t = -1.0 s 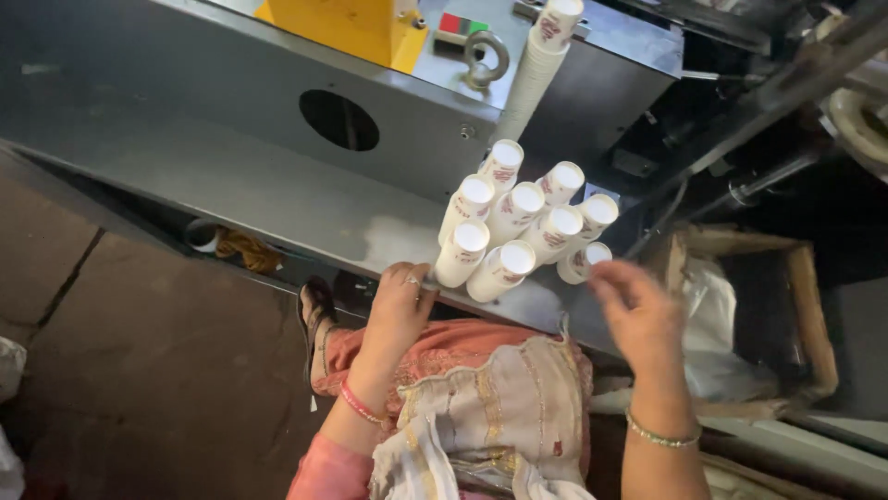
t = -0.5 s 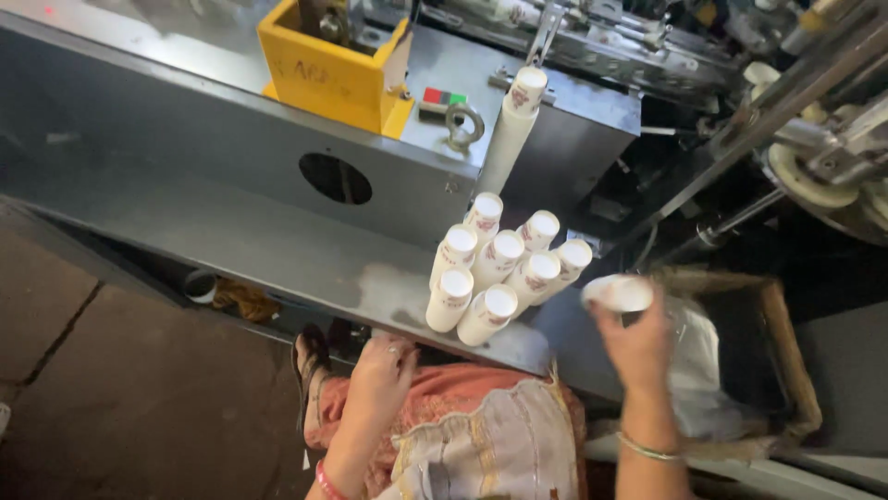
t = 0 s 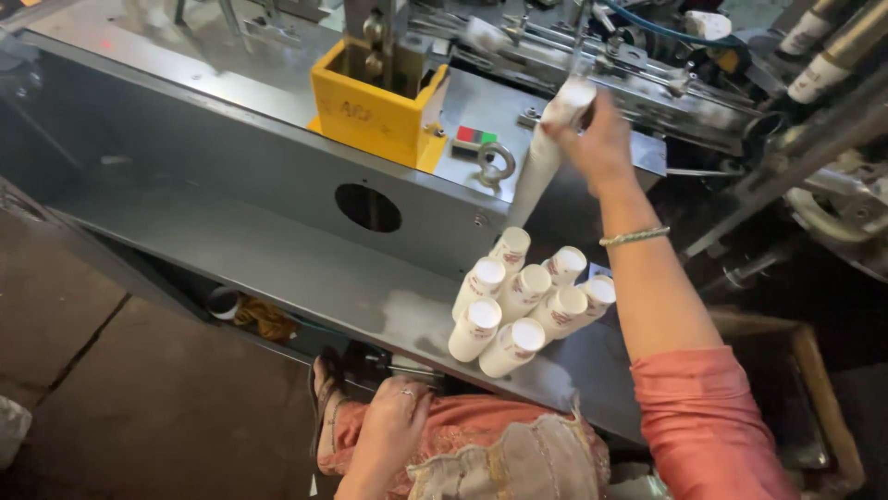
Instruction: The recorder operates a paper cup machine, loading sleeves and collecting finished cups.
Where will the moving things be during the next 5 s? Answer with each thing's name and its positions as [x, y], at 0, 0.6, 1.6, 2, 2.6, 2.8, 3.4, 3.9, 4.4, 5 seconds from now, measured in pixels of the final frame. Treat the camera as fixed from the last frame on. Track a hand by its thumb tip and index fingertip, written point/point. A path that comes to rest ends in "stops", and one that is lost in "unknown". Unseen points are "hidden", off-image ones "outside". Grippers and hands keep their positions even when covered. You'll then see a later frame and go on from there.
tall stack of paper cups: [538, 167] [614, 200] [598, 370] [591, 377] [564, 374] [558, 374] [606, 382] [572, 409] [516, 384] [513, 392]
left hand: [426, 399]/[425, 392] [431, 398]/[430, 392] [568, 404]/[556, 367] [553, 407]/[536, 379] [506, 414]/[505, 410] [515, 404]/[507, 418] [543, 389]/[540, 407] [538, 423]/[533, 423] [495, 428]/[492, 422] [530, 406]/[522, 431]
right hand: [545, 132]/[572, 101] [593, 219]/[616, 172] [559, 402]/[559, 366] [581, 421]/[592, 364] [549, 396]/[571, 353] [545, 397]/[567, 355] [571, 389]/[594, 353] [555, 427]/[572, 392] [513, 409]/[532, 383] [537, 400]/[544, 360]

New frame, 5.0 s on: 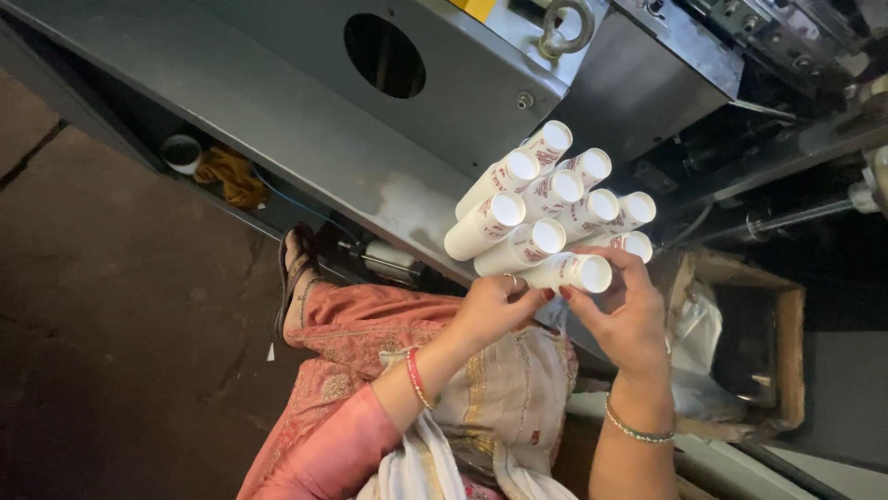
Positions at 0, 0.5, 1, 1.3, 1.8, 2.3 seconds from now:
short stack of paper cups: hidden [678, 297] [615, 291] stops
tall stack of paper cups: [562, 274] [557, 269] [614, 121] stops
left hand: [549, 293]/[530, 315] [556, 291]/[541, 315] [561, 279]/[540, 281] [570, 281]/[566, 273] [571, 283]/[563, 276] [561, 278]/[558, 272]
right hand: [567, 288]/[588, 252] [640, 309]/[683, 279] [632, 295]/[674, 263] outside unknown

